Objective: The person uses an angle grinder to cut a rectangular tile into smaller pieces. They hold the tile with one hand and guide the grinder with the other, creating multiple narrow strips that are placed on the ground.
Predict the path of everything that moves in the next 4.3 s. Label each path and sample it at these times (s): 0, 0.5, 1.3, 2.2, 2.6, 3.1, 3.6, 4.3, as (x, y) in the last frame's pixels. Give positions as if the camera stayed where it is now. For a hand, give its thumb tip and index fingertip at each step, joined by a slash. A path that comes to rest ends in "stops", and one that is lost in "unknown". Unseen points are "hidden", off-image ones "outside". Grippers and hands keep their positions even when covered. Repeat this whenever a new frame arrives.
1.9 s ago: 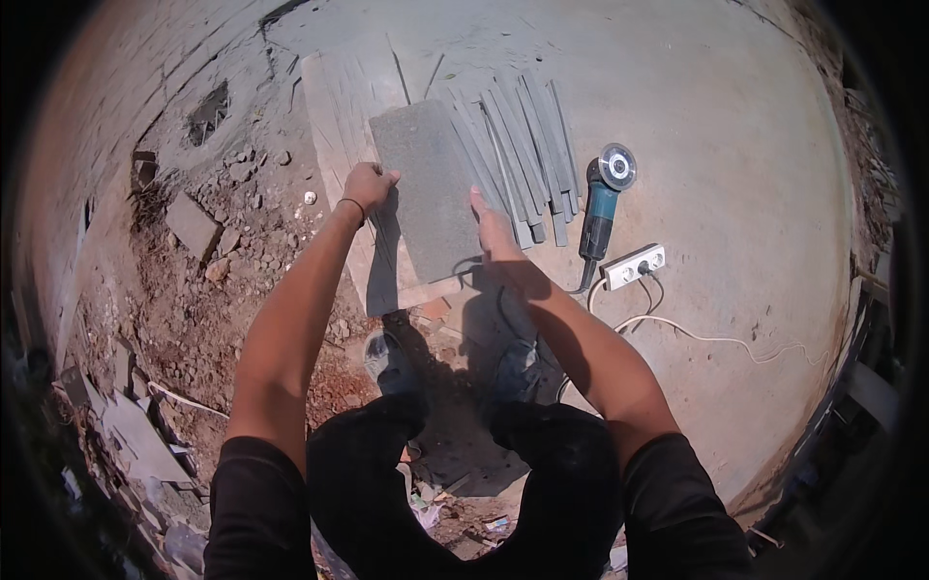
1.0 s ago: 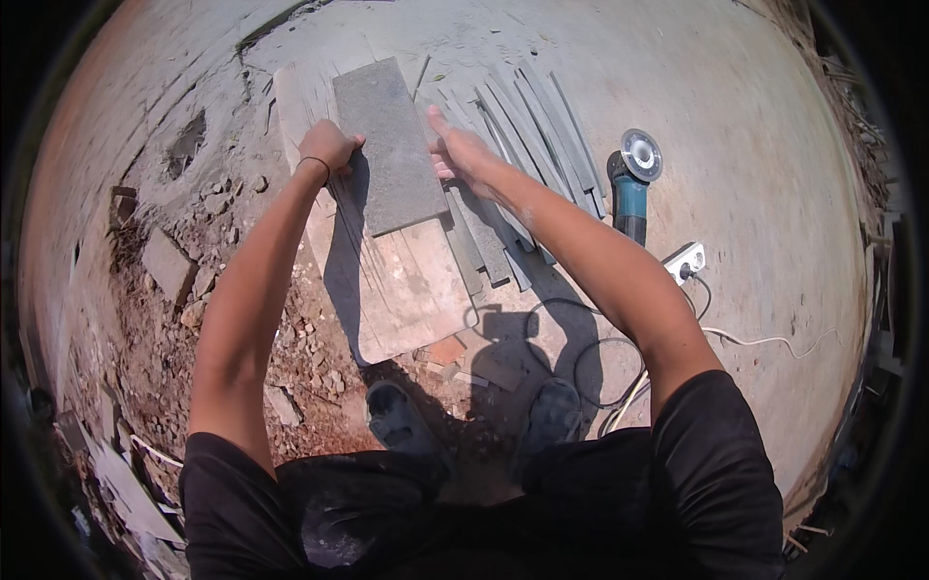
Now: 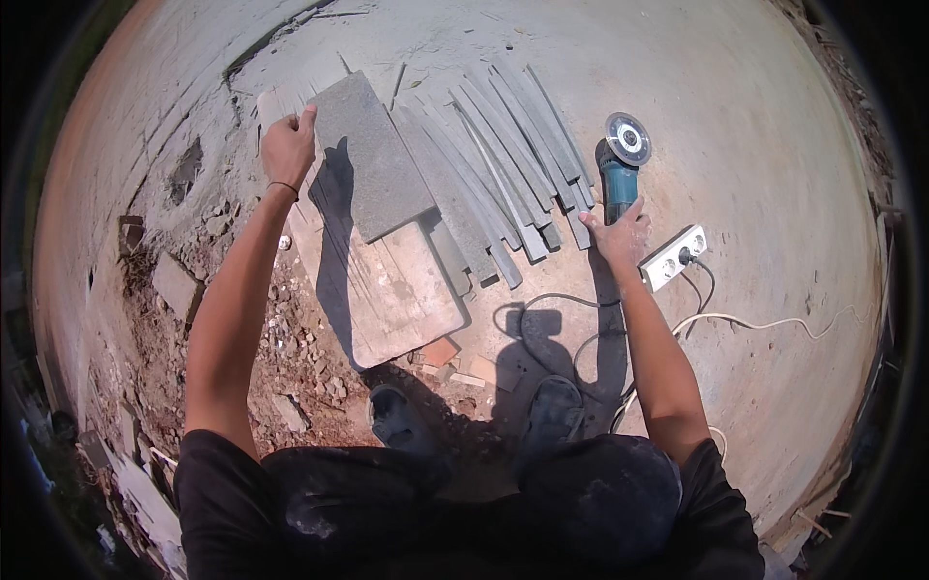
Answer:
teal angle grinder: (620, 177) (633, 193) (654, 205) (635, 180) (630, 163) (614, 132) (540, 106) (373, 111)
gray tile strip: (444, 196) (450, 201) (468, 188) (472, 165) (472, 165) (472, 165) (472, 165) hidden
left hand: (314, 108)/(302, 143) (527, 286)/(490, 258) (514, 272)/(519, 232) (627, 288)/(603, 261) (593, 286)/(576, 218) (595, 268)/(593, 282) (524, 214)/(517, 234) (366, 173)/(326, 134)
right hand: (584, 218)/(641, 200) (615, 212)/(616, 215) (630, 233)/(630, 229) (621, 228)/(604, 209) (594, 187)/(586, 179) (577, 173)/(593, 161) (539, 168)/(560, 154) (366, 153)/(401, 135)

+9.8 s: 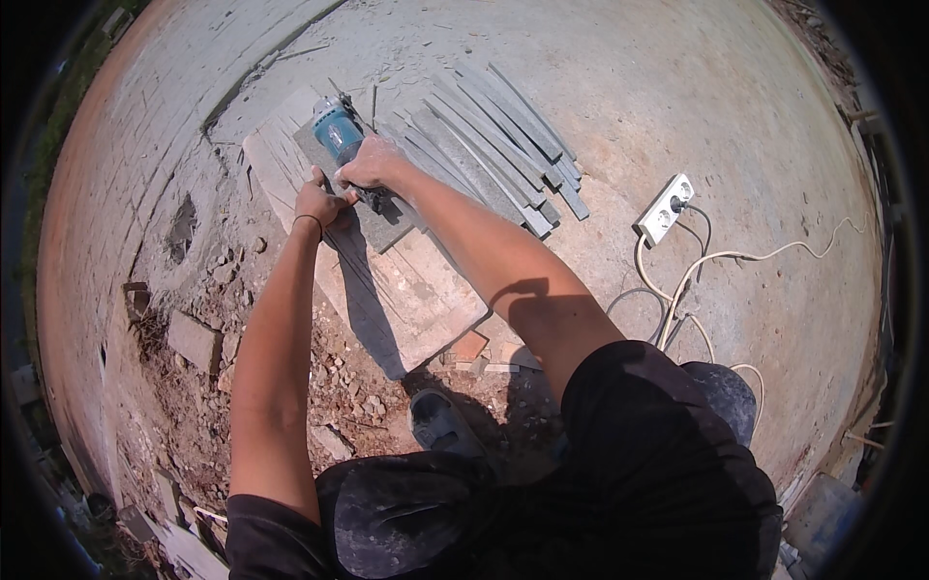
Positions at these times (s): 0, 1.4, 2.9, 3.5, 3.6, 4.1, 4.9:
right hand: (343, 184)/(371, 158) (350, 186)/(377, 163) (351, 195)/(379, 165) stops

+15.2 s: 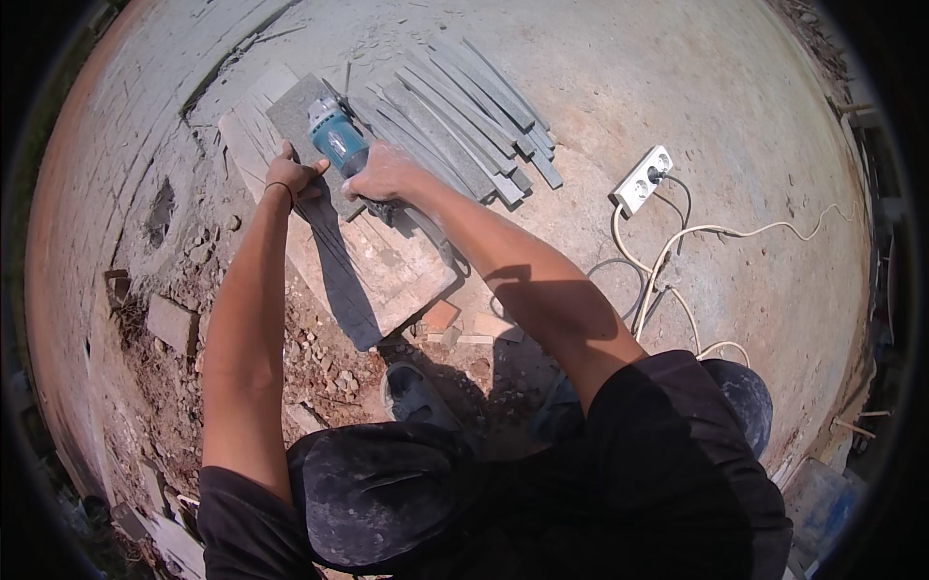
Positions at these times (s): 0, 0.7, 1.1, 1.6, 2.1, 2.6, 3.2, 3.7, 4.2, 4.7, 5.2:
right hand: (348, 197)/(376, 167) (351, 198)/(379, 171) (352, 199)/(380, 170) (354, 201)/(381, 174) (355, 202)/(384, 173) (355, 205)/(385, 170) (356, 206)/(387, 169) (358, 208)/(387, 172) stops

